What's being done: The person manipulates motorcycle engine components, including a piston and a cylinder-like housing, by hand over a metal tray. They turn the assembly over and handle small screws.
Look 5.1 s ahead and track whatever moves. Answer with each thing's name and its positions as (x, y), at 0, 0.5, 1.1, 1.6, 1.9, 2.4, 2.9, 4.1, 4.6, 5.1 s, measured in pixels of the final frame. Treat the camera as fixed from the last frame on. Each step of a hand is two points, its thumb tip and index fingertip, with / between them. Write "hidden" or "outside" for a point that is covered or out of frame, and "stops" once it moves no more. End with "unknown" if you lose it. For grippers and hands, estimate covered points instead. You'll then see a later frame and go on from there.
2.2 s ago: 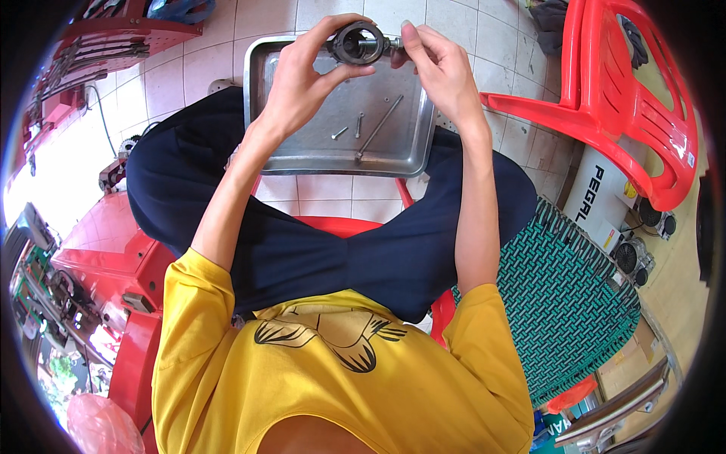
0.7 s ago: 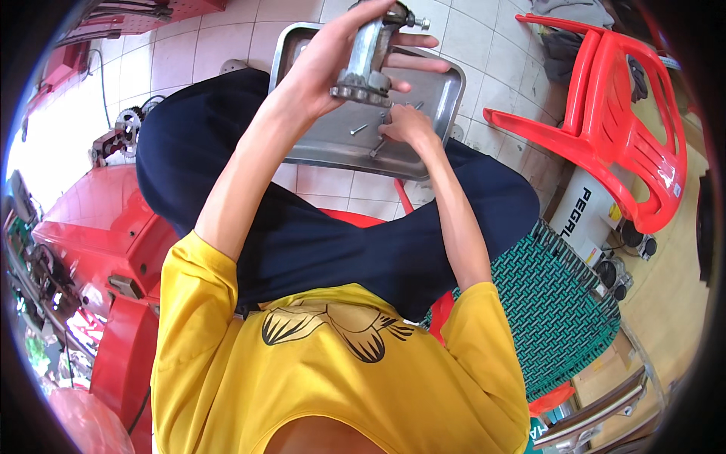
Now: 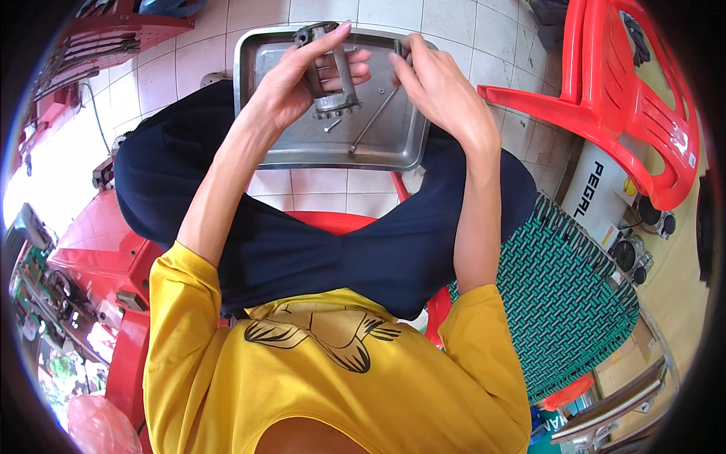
cylindrical metal housing: (328, 70) (339, 64) (335, 50) (337, 29) (347, 29) (344, 25) (342, 24) (344, 24) (340, 25) (350, 32)
medium steel bolt: (400, 50) (378, 32) (372, 22) (390, 18) (393, 23) (390, 21) (389, 20) (389, 18) (387, 21) (394, 28)
left hand: (342, 32)/(350, 41) (313, 23)/(350, 40) (322, 19)/(342, 33) (348, 34)/(332, 15) (360, 56)/(345, 12) (352, 56)/(339, 4) (351, 56)/(339, 4) (351, 55)/(337, 3) (352, 58)/(339, 6) (362, 64)/(350, 15)
right hand: (394, 61)/(410, 62) (386, 31)/(400, 38) (376, 26)/(386, 25) (394, 22)/(401, 20) (395, 16)/(399, 24) (388, 19)/(393, 27) (396, 13)/(394, 30) (391, 15)/(395, 17) (386, 21)/(393, 33) (394, 17)/(393, 28)

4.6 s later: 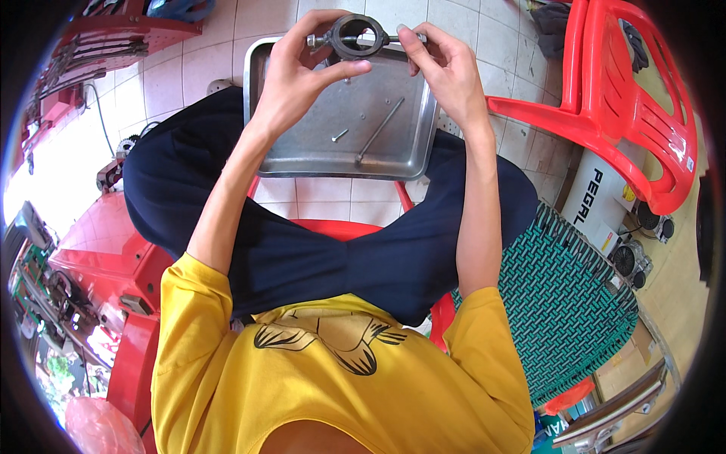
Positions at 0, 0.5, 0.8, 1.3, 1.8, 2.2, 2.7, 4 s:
right hand: (399, 36)/(404, 47) (407, 33)/(405, 43) (398, 34)/(401, 43) (401, 35)/(402, 40) (408, 27)/(400, 47) (417, 23)/(405, 49) (415, 27)/(409, 50) (419, 30)/(412, 52)

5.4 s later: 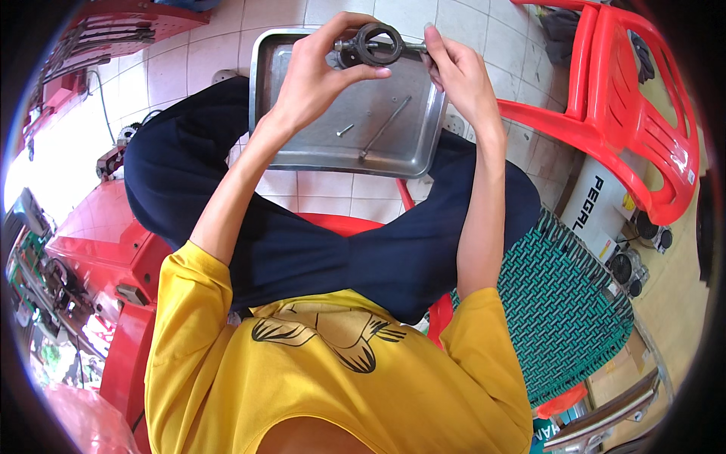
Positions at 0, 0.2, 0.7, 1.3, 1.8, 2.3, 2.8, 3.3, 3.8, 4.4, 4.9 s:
left hand: (386, 76)/(376, 26) (388, 77)/(377, 27) (384, 76)/(375, 25) (385, 75)/(379, 27) (384, 78)/(379, 29) (375, 75)/(372, 24) (374, 75)/(373, 24) (368, 76)/(369, 24) stops
right hand: (426, 31)/(427, 66) (428, 30)/(431, 66) (432, 26)/(423, 55) (429, 34)/(423, 59) (423, 40)/(422, 56) (421, 39)/(421, 67) (413, 43)/(416, 59) (407, 49)/(411, 56) (411, 46)/(411, 44) stops

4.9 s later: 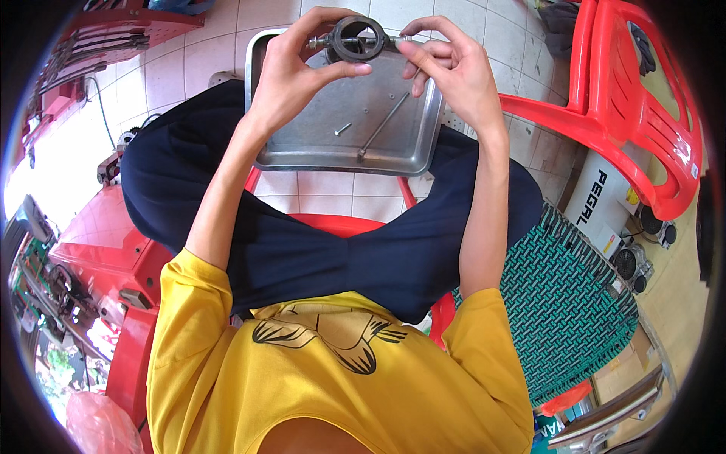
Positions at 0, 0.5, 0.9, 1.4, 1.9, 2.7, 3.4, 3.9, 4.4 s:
cylindrical metal housing: (356, 40) (359, 41) (359, 45) (361, 43) (361, 46) (366, 49) (365, 50) (367, 52) (360, 46)
left hand: (361, 73)/(355, 20) (363, 75)/(360, 24) (362, 76)/(359, 25) (363, 75)/(359, 24) (369, 78)/(363, 28) (370, 81)/(365, 30) (371, 82)/(366, 32) (372, 82)/(366, 33) (368, 78)/(361, 29)
right hand: (405, 40)/(400, 39) (408, 38)/(403, 44) (402, 48)/(402, 47) (426, 26)/(402, 48) (402, 44)/(400, 50) (406, 39)/(405, 57) (402, 39)/(403, 62) (401, 42)/(400, 53) (396, 46)/(396, 56)

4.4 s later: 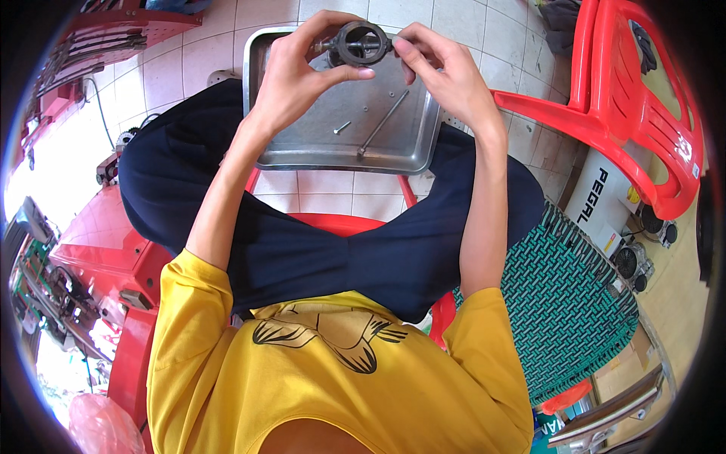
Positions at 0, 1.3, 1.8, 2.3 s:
left hand: (367, 76)/(360, 27) (364, 73)/(359, 24) (364, 75)/(360, 23) (361, 61)/(352, 16)
right hand: (395, 44)/(396, 54) (392, 40)/(395, 54) (395, 34)/(399, 66) (398, 28)/(398, 54)

